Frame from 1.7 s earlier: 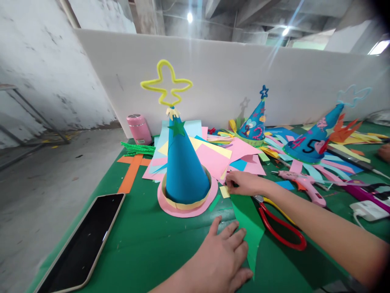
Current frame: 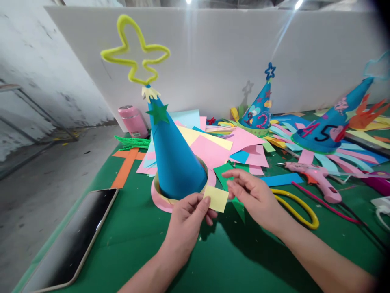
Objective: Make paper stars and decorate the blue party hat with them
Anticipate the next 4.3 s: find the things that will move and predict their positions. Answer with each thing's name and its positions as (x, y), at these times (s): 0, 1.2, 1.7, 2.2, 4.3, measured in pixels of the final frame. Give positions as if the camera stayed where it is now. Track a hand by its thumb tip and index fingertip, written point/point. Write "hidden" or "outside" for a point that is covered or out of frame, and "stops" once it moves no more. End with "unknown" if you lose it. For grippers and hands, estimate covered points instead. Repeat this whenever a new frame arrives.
small yellow paper piece: (216, 199) (210, 206) (211, 204) (218, 199) (207, 171)
left hand: (213, 197)/(215, 208) (215, 207)/(217, 215) (204, 197)/(216, 206) (209, 193)/(224, 204) (216, 170)/(216, 176)
right hand: (229, 185)/(222, 178) (283, 200)/(281, 193) (296, 211)/(291, 206) unknown

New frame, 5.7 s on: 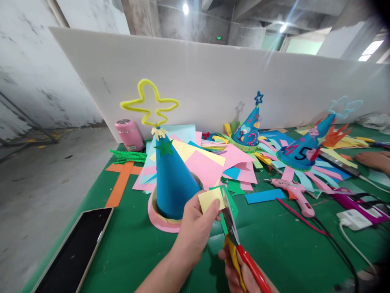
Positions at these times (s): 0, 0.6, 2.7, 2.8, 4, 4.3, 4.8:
small yellow paper piece: (211, 199) (211, 200) (223, 211) (227, 219) (211, 226) (214, 228) (215, 227)
red and yellow handled scissors: (237, 246) (237, 246) (281, 231) stops
left hand: (219, 198)/(218, 206) (220, 198)/(219, 206) (220, 201)/(229, 218) (221, 206)/(231, 222) (203, 218)/(214, 226) (209, 228)/(217, 243) (211, 232)/(219, 249)

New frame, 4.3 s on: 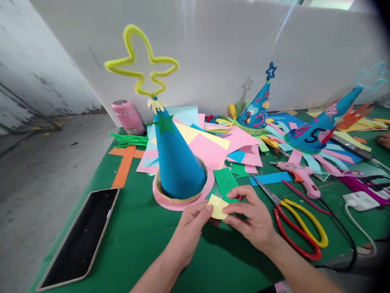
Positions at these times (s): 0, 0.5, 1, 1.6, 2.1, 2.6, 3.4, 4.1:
small yellow paper piece: (218, 207) (219, 206) (219, 210) (222, 210) (223, 210) (221, 213) (221, 213) (222, 216)
left hand: (213, 206)/(221, 221) (215, 210)/(223, 225) (215, 215)/(225, 226) (222, 218)/(224, 231) (221, 217)/(224, 230) (224, 219)/(227, 226) (222, 218)/(226, 226) (223, 222)/(228, 231)
right hand: (226, 217)/(224, 213) (224, 208)/(230, 212) (224, 207)/(229, 211) (223, 217)/(226, 203) (228, 215)/(227, 215) (223, 216)/(226, 221) (225, 216)/(225, 221) (228, 217)/(229, 220)

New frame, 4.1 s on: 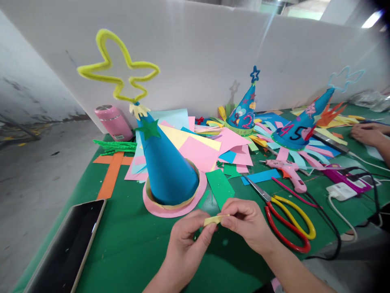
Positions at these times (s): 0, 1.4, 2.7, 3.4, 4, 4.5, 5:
small yellow paper piece: (214, 220) (214, 218) (200, 208) (199, 206) (201, 210) stops
left hand: (215, 226)/(220, 234) (214, 223)/(219, 227) (207, 213)/(205, 218) (199, 207)/(197, 216) (210, 218)/(208, 216) (205, 214)/(208, 228) (197, 211)/(204, 225)
right hand: (220, 220)/(221, 223) (223, 220)/(220, 223) (210, 215)/(211, 226) (209, 214)/(211, 227) (212, 223)/(212, 233) (213, 220)/(212, 232) (211, 221)/(209, 234)

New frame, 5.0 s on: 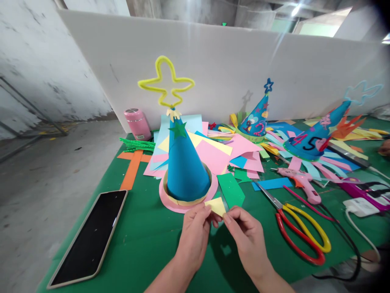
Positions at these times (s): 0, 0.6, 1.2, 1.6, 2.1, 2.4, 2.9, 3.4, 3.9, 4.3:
small yellow paper piece: (216, 206) (214, 204) (213, 203) (205, 197) (223, 206) (223, 210) (225, 203) (223, 205) (227, 211) (224, 207)
left hand: (212, 206)/(219, 217) (222, 211)/(222, 215) (221, 207)/(219, 211) (213, 202)/(211, 210) (227, 212)/(225, 219) (224, 208)/(224, 217) (225, 206)/(229, 212) (225, 208)/(228, 210) (222, 206)/(224, 214) (229, 211)/(226, 224)
right hand: (225, 216)/(223, 228) (225, 214)/(225, 225) (225, 214)/(227, 224) (231, 222)/(239, 236) (224, 205)/(234, 214) (225, 208)/(233, 216) (229, 206)/(232, 214) (228, 208)/(232, 218) (230, 201)/(238, 212) (230, 200)/(238, 212)

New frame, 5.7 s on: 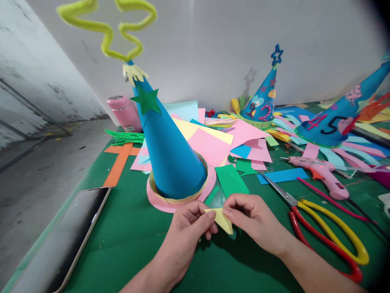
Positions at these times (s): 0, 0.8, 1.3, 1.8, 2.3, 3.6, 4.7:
small yellow paper piece: (222, 219) (221, 221) (226, 227) (221, 226) (210, 203) (209, 203) (228, 197)
left hand: (218, 211)/(214, 224) (220, 215)/(218, 227) (221, 219)/(221, 235) (216, 212)/(215, 231) (200, 206)/(210, 215) (211, 207)/(203, 217) (209, 208)/(204, 215)
right hand: (223, 209)/(229, 223) (224, 212)/(228, 225) (222, 209)/(227, 225) (220, 209)/(223, 224) (236, 193)/(230, 207) (214, 212)/(216, 230) (235, 204)/(244, 219)

